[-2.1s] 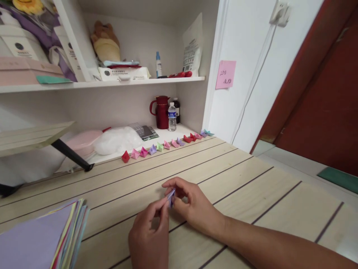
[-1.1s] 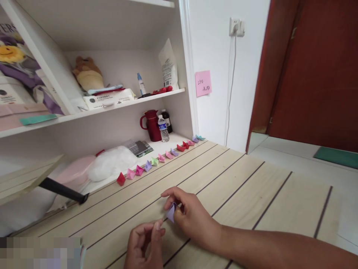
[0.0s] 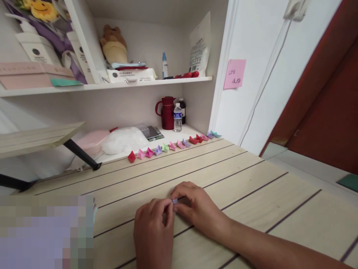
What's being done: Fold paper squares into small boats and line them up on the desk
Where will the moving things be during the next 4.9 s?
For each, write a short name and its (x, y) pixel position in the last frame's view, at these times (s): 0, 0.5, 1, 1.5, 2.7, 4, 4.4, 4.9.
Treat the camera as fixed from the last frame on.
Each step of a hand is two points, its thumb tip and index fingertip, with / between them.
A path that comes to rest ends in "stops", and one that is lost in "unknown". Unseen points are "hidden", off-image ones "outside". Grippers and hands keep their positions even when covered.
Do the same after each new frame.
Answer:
purple paper boat: (175, 202) (168, 204) (171, 206) (173, 205) (174, 205) (176, 204) (177, 206) (179, 202)
left hand: (169, 204)/(172, 205) (164, 203)/(166, 204) (169, 204)/(171, 206) (168, 203)/(171, 204) (166, 203)/(170, 208) (167, 203)/(172, 205) (169, 204)/(175, 207) (173, 205)/(180, 209)
right hand: (177, 207)/(172, 205) (175, 208)/(170, 195) (176, 208)/(170, 205) (178, 207)/(172, 206) (176, 209)/(169, 205) (180, 201)/(171, 196) (184, 204)/(175, 203) (186, 205)/(174, 201)

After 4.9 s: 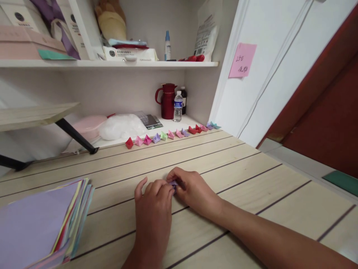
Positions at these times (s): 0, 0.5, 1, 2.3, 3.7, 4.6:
left hand: (169, 188)/(175, 192) (166, 188)/(171, 190) (165, 189)/(168, 191) (164, 189)/(165, 187) (164, 191)/(166, 177) (167, 198)/(169, 192)
right hand: (181, 188)/(169, 184) (180, 187)/(169, 185) (176, 187)/(172, 190) (176, 183)/(172, 184) (177, 183)/(174, 186) (175, 189)/(173, 191)

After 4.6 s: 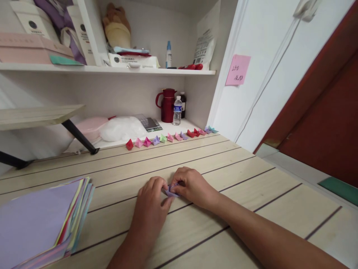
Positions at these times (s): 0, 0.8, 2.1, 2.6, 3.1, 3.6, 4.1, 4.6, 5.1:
purple paper boat: (171, 192) (174, 193) (173, 191) (168, 191) (165, 192) (164, 191) stops
right hand: (173, 189)/(171, 191) (181, 190)/(180, 187) (192, 204)/(174, 194) (185, 201)/(167, 193) (173, 189)/(167, 193) (173, 193)/(167, 195) (172, 192)/(166, 194) (170, 190)/(168, 194) (171, 189)/(171, 188)

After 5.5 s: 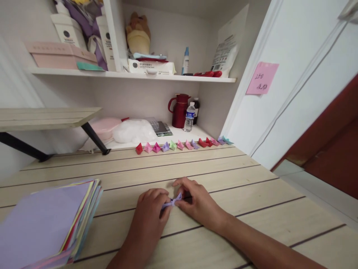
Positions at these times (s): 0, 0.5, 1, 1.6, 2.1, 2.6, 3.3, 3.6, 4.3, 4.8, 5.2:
purple paper boat: (172, 202) (175, 201) (177, 202) (173, 202) (177, 200) (175, 200) (175, 204) (180, 204) (186, 206) (180, 203) (178, 205)
left hand: (166, 207)/(171, 208) (166, 208)/(171, 213) (167, 207)/(172, 209) (165, 203)/(171, 189) (171, 201)/(174, 196) (173, 202)/(169, 192) (160, 204)/(164, 194) (164, 209)/(184, 203) (184, 228)/(185, 205) (181, 237)/(179, 204) (178, 231)/(174, 201)
right hand: (180, 203)/(172, 189) (176, 208)/(175, 202) (177, 207)/(182, 206) (178, 204)/(183, 204) (173, 202)/(179, 203) (178, 198)/(179, 202) (182, 204)/(188, 205) (182, 206)/(187, 204) (198, 241)/(188, 201) (188, 260)/(178, 210) (197, 264)/(185, 214)

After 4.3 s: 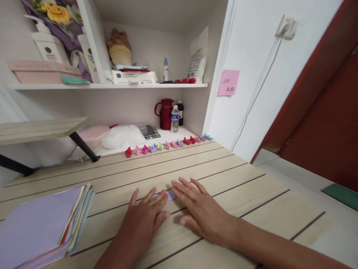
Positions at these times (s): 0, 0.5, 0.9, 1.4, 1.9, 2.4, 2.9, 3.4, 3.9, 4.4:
purple paper boat: (170, 195) (166, 193) (164, 195) (165, 194) (164, 195) (162, 191) (164, 194) (166, 194) (168, 194) (169, 194)
left hand: (169, 212)/(170, 196) (167, 221)/(165, 195) (164, 217)/(161, 193) (155, 197)/(153, 182) (156, 201)/(157, 197) (156, 204)/(158, 188) (156, 203)/(158, 199) (157, 202)/(159, 204) (159, 200)/(162, 205) (159, 199)/(162, 205)
right hand: (180, 220)/(171, 190) (171, 235)/(163, 199) (179, 236)/(169, 201) (177, 219)/(170, 202) (180, 205)/(173, 177) (173, 199)/(165, 180) (174, 199)/(173, 195) (177, 194)/(174, 193) (177, 199)/(174, 195) (180, 195)/(177, 187)

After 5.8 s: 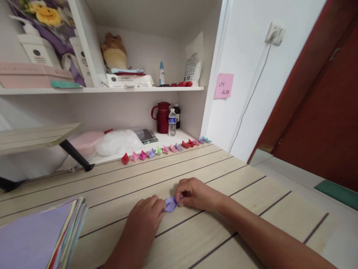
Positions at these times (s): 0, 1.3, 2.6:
purple paper boat: (171, 203) (142, 178) (142, 177)
left hand: (160, 214)/(163, 216) (183, 221)/(181, 221) (184, 221)/(182, 219)
right hand: (180, 206)/(178, 205) (151, 185)/(148, 178) (143, 188)/(146, 181)

